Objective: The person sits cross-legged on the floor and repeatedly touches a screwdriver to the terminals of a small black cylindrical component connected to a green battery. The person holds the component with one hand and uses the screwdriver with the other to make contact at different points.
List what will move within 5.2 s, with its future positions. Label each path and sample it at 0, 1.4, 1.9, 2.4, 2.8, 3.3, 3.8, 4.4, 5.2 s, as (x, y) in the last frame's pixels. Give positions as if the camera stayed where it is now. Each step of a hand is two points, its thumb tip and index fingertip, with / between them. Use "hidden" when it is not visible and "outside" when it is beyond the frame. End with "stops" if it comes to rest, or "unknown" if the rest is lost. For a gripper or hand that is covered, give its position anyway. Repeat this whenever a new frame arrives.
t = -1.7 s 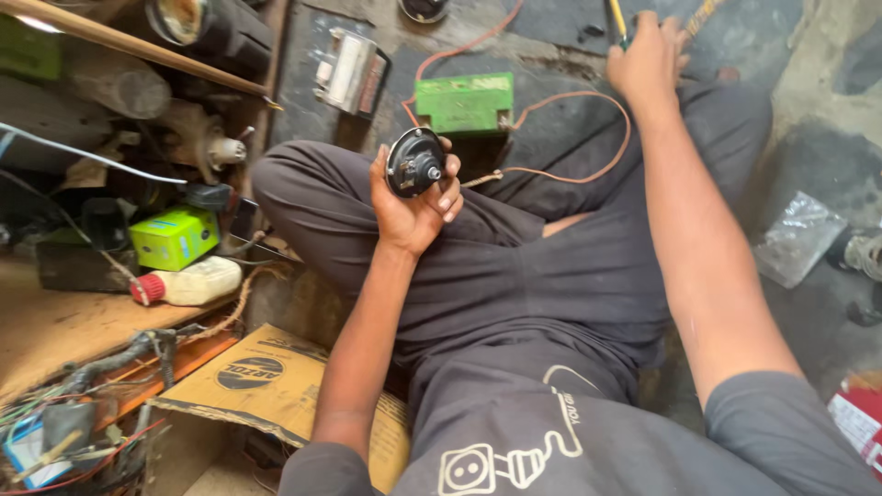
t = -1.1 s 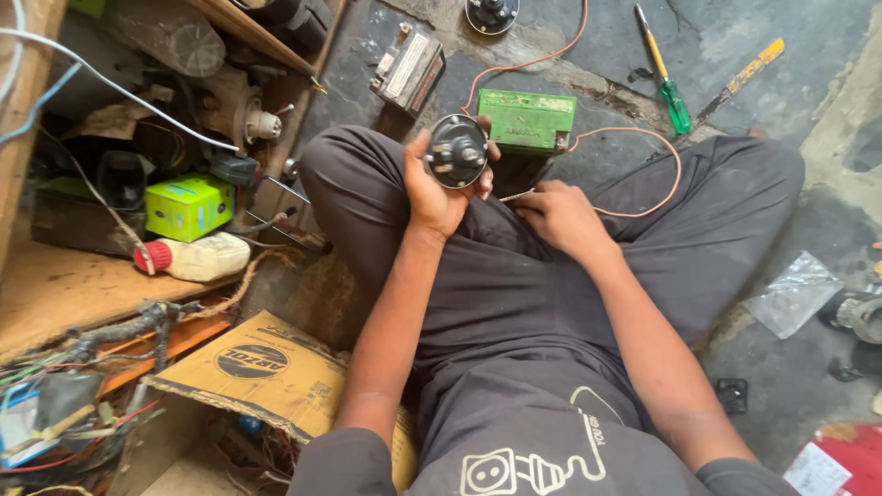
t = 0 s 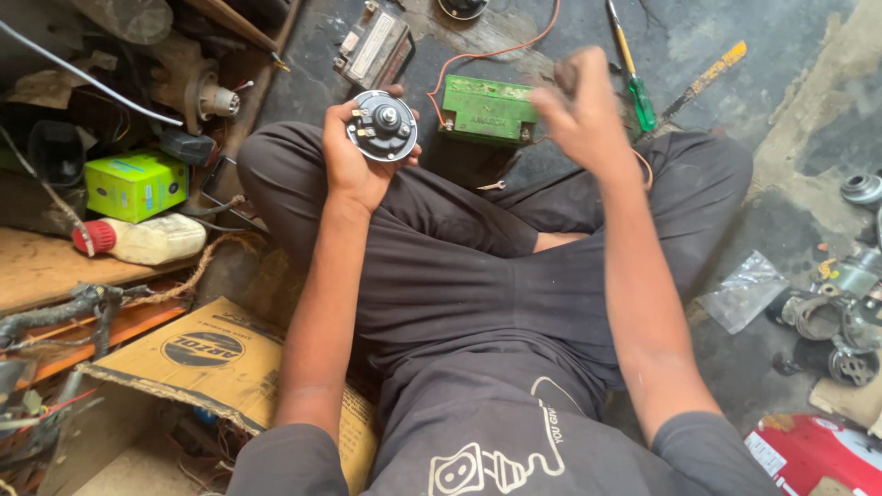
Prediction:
round black horn: (382, 125) (414, 103) (423, 99) (447, 94) (459, 96) (461, 91) (463, 94) (462, 94) (472, 157)
green battery: (488, 110) (490, 124) (495, 134) stops
orange wire lead: (648, 168) (632, 185) (628, 204) (630, 203) (628, 200) (613, 196) (614, 196) (614, 196) (630, 224)
left hand: (350, 101)/(400, 88) (389, 100)/(403, 62) (402, 83)/(428, 60) (423, 65)/(444, 57) (447, 67)/(456, 43) (456, 59)/(466, 47) (449, 57)/(465, 44) (446, 56)/(464, 45) (518, 179)/(514, 156)
right hand: (535, 94)/(566, 70) (528, 113)/(536, 117) (516, 140)/(528, 147) (521, 139)/(531, 145) (523, 133)/(524, 114) (492, 114)/(496, 109) (482, 123)/(488, 116) (481, 124)/(485, 116) (527, 170)/(527, 166)

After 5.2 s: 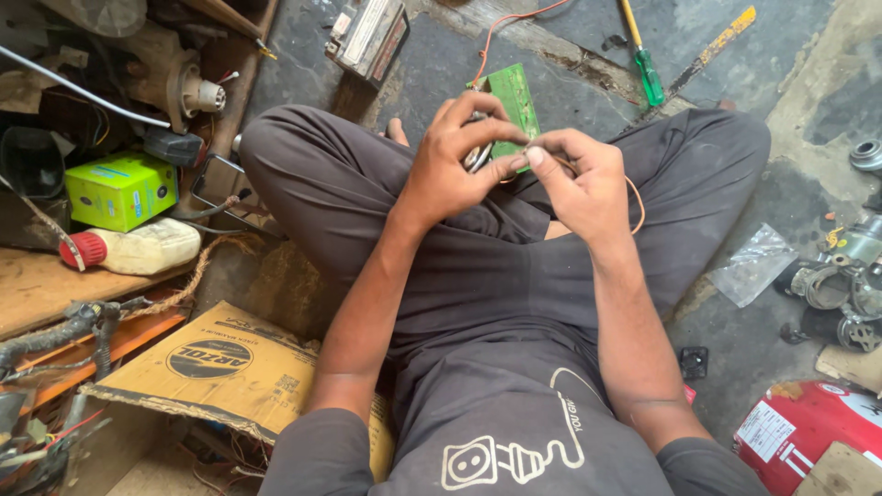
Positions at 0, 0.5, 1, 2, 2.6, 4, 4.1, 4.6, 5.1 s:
round black horn: (477, 143) (416, 134) (498, 207) (508, 209) (511, 205) (500, 187) stops
orange wire lead: (639, 204) (559, 169) (597, 176) (611, 183) (617, 185) (644, 217) stops
left hand: (526, 164)/(521, 140) (448, 125)/(443, 116) (543, 226)/(542, 200) (549, 220)/(548, 197) (549, 200)/(553, 188) (464, 127)/(508, 153) (470, 131)/(511, 155) stops
right hand: (534, 154)/(533, 149) (572, 192)/(569, 183) (567, 207)/(578, 199) (576, 215)/(582, 208) (575, 209)/(581, 203) (534, 231)/(538, 217) (533, 230)/(540, 216) (525, 233)/(531, 212) (525, 225)/(533, 211)

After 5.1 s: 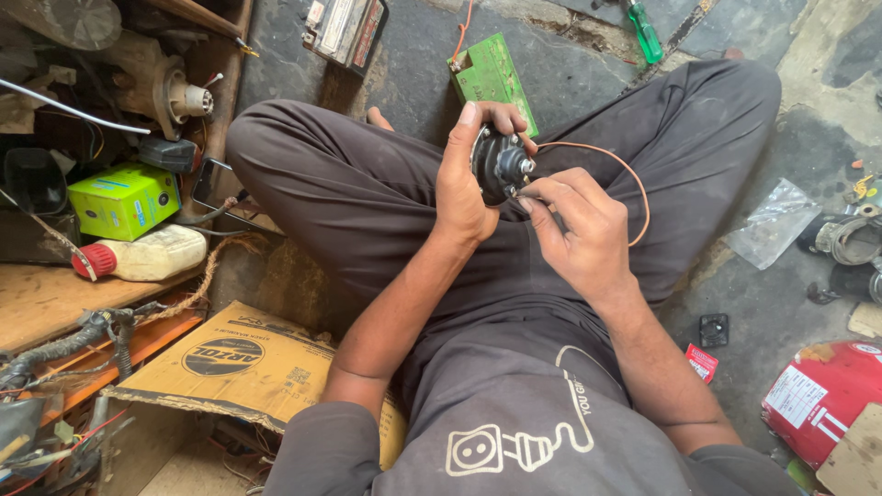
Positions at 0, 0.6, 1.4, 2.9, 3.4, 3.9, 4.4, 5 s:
round black horn: (502, 165) (502, 168) (504, 173) (524, 183) (521, 177) (513, 171) (456, 142) (420, 56)
green and yellow screwdriver: (637, 17) (637, 17) (637, 17) (637, 17) (637, 17) (637, 17) (637, 17) outside
orange wire lead: (639, 183) (635, 180) (632, 182) (667, 183) (652, 182) (651, 182) (633, 189) (553, 217)
left hand: (465, 110)/(503, 132) (472, 110)/(500, 133) (465, 108)/(494, 136) (511, 132)/(516, 140) (507, 135)/(514, 137) (521, 147)/(517, 139) (468, 124)/(462, 101) (386, 19)/(419, 6)
right hand: (524, 201)/(529, 187) (530, 201)/(536, 193) (533, 198)/(535, 193) (536, 214)/(539, 198) (539, 201)/(540, 197) (535, 211)/(532, 197) (480, 202)/(482, 161) (610, 32)/(635, 0)

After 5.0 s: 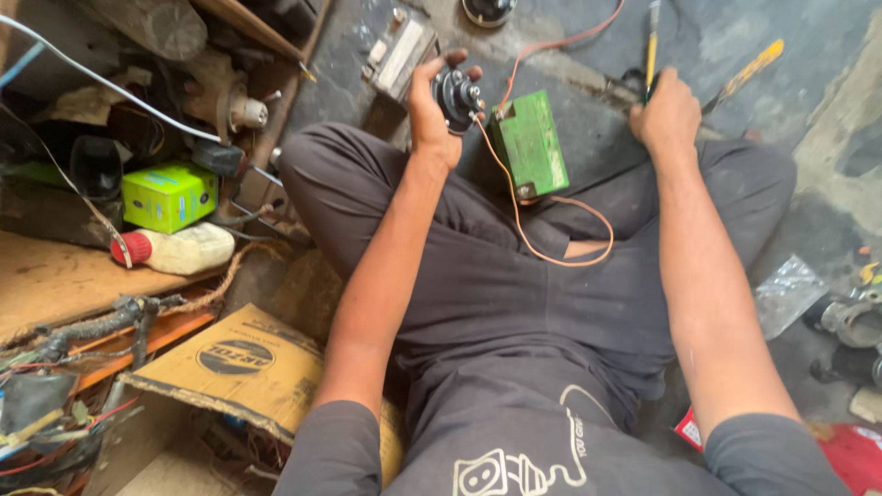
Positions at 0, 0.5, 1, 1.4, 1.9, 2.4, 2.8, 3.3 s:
round black horn: (458, 98) (469, 96) (492, 89) (499, 84) (505, 88) (510, 88) stops
green and yellow screwdriver: (650, 58) (584, 127) (582, 127) (575, 171) (571, 160) (568, 157) (571, 154) (569, 144)
orange wire lead: (565, 263) (549, 273) stops
left hand: (432, 62)/(463, 54) (445, 57)/(476, 55) (474, 63)/(508, 49) (489, 52)/(523, 55) (503, 49)/(528, 60) (509, 49)/(534, 58) (512, 50)/(537, 58) (519, 45)/(537, 62)
right hand: (635, 98)/(662, 73) (585, 146)/(573, 143) (575, 163)/(575, 138) (581, 209)/(589, 180) (578, 187)/(589, 157) (580, 185)/(589, 154) (585, 182)/(592, 150) (593, 180)/(585, 153)

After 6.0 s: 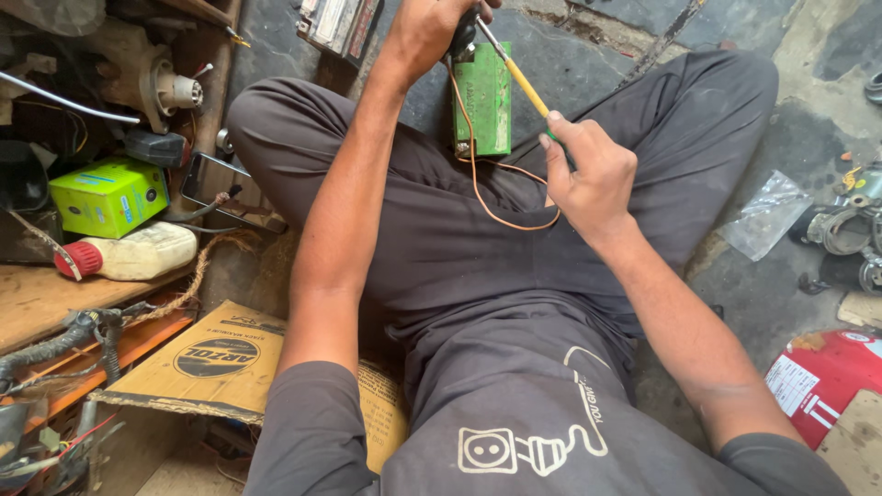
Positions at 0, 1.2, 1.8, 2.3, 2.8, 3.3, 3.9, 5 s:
round black horn: (463, 33) (478, 28) (474, 27) (475, 31) (470, 31) (471, 31) (470, 33) (444, 44)
green and yellow screwdriver: (535, 101) (539, 110) (551, 103) (547, 105) (546, 108) (547, 110) (545, 116) (522, 109)
left hand: outside/(484, 3) outside/(509, 1) outside outside outside outside outside (436, 2)/(470, 1)
right hand: (546, 136)/(552, 122) (568, 131)/(554, 128) (567, 142)/(569, 114) (561, 142)/(566, 113) (559, 146)/(563, 118) (560, 150)/(563, 122) (558, 153)/(562, 125) (544, 150)/(544, 124)

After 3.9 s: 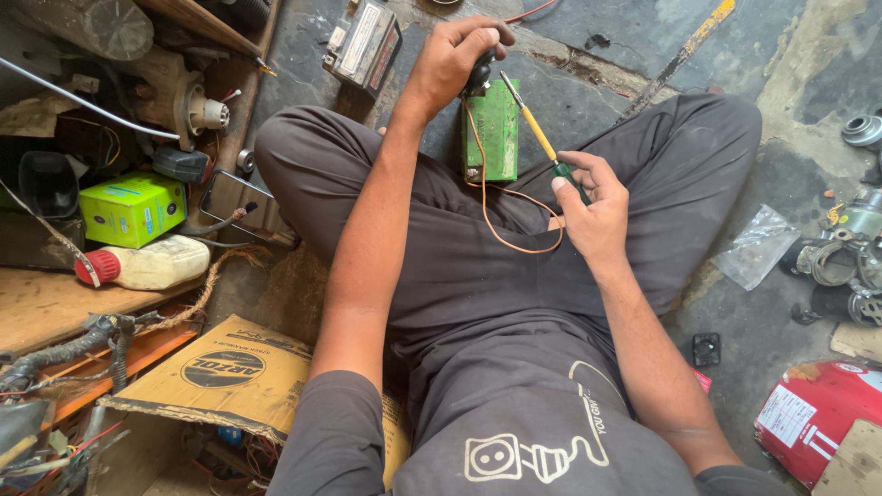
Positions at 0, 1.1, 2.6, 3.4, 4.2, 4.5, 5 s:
round black horn: (478, 70) (455, 79) (460, 84) (467, 94) (471, 83) (451, 55) (462, 66)
green and yellow screwdriver: (547, 147) (526, 140) (533, 141) (546, 157) (553, 144) (590, 125) (591, 132)
orange wire lead: (521, 249) (518, 260) (521, 267) (522, 269) (524, 265) (521, 247) (519, 252)
left hand: (489, 34)/(506, 40) (449, 42)/(479, 42) (463, 86)/(486, 65) (477, 97)/(489, 87) (481, 77)/(497, 64) (441, 4)/(469, 12) (458, 14)/(476, 33)
right hand: (559, 182)/(562, 157) (546, 178)/(546, 154) (560, 192)/(546, 159) (577, 179)/(563, 168) (585, 158)/(576, 154) (611, 148)/(606, 141) (605, 163)/(605, 153)

